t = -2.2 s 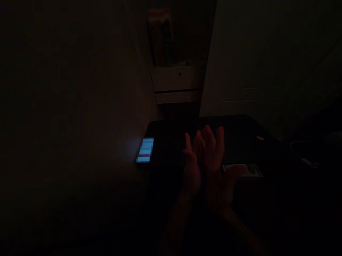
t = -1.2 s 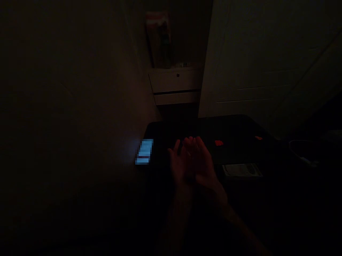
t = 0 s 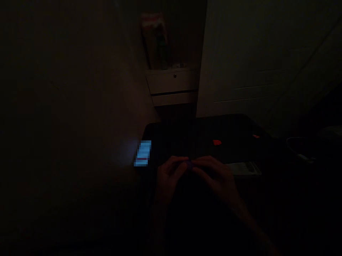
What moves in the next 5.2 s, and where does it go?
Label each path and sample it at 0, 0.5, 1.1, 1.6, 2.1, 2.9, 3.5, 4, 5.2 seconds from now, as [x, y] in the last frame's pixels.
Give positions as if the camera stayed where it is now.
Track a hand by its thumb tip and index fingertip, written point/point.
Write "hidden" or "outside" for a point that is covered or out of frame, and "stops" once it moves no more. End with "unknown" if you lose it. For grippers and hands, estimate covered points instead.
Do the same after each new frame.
left hand: [187, 163]/[188, 159] [187, 168]/[187, 160] [183, 167]/[181, 157] [186, 173]/[185, 160] [188, 171]/[187, 162] [186, 173]/[187, 161] [184, 170]/[184, 161] [187, 171]/[189, 165] [189, 176]/[188, 167]
right hand: [193, 169]/[191, 165] [195, 171]/[190, 169] [196, 171]/[190, 166] [191, 172]/[188, 166] [194, 172]/[189, 168] [192, 173]/[188, 172] [192, 171]/[188, 168] [196, 171]/[189, 168] [200, 174]/[196, 171]

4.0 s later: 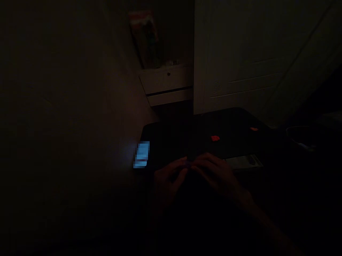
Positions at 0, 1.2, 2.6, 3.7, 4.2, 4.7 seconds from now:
left hand: [186, 170]/[188, 164] [188, 175]/[186, 166] [176, 156]/[188, 147] [168, 151]/[176, 134] [173, 154]/[180, 136] [179, 154]/[184, 135]
right hand: [195, 169]/[188, 166] [199, 172]/[195, 170] [190, 152]/[189, 129] [194, 185]/[184, 139] [213, 153]/[198, 122] [213, 151]/[204, 122]

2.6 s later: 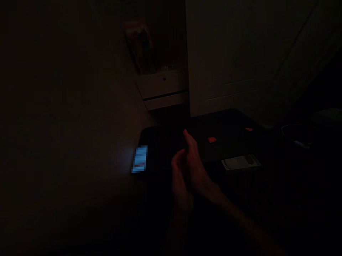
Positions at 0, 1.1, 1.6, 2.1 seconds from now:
left hand: [173, 159]/[185, 150] [164, 155]/[172, 138] [170, 158]/[176, 139] [176, 157]/[180, 138]
right hand: [186, 155]/[184, 133] [189, 188]/[179, 143] [207, 156]/[192, 126] [207, 153]/[198, 125]

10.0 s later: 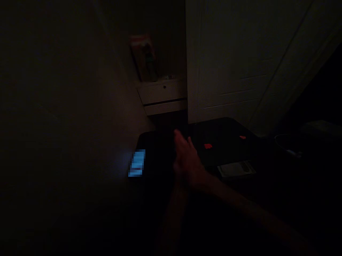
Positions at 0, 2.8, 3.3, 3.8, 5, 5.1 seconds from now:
purple modeling clay: hidden [172, 158] [174, 158] [176, 142] [180, 145] [180, 146]

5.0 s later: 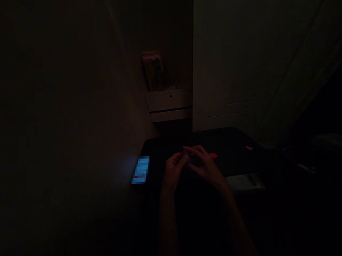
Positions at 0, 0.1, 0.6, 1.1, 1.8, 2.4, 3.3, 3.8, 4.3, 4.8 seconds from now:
right hand: [186, 164]/[184, 148] [185, 165]/[184, 147] [190, 155]/[186, 153] [190, 155]/[187, 153] [188, 154]/[186, 151] [191, 151]/[192, 150] [191, 158]/[186, 151] [189, 156]/[188, 150] [191, 154]/[188, 148] [190, 155]/[188, 151]

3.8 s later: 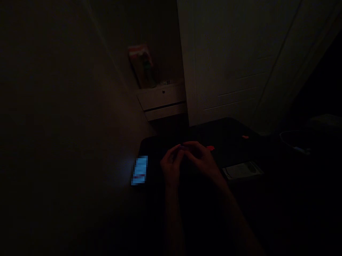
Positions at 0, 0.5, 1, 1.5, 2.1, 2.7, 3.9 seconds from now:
purple modeling clay: [182, 149] [183, 151] [184, 153] [183, 157] [184, 148] [180, 147] [177, 148]
left hand: [183, 151]/[179, 145] [184, 151]/[181, 146] [183, 151]/[179, 146] [181, 151]/[182, 152] [187, 151]/[184, 152] [179, 149]/[177, 156] [178, 150]/[177, 150]
right hand: [184, 152]/[183, 145] [186, 149]/[183, 143] [185, 150]/[183, 146] [184, 151]/[183, 151] [188, 144]/[188, 145] [181, 154]/[180, 147] [181, 152]/[181, 153]

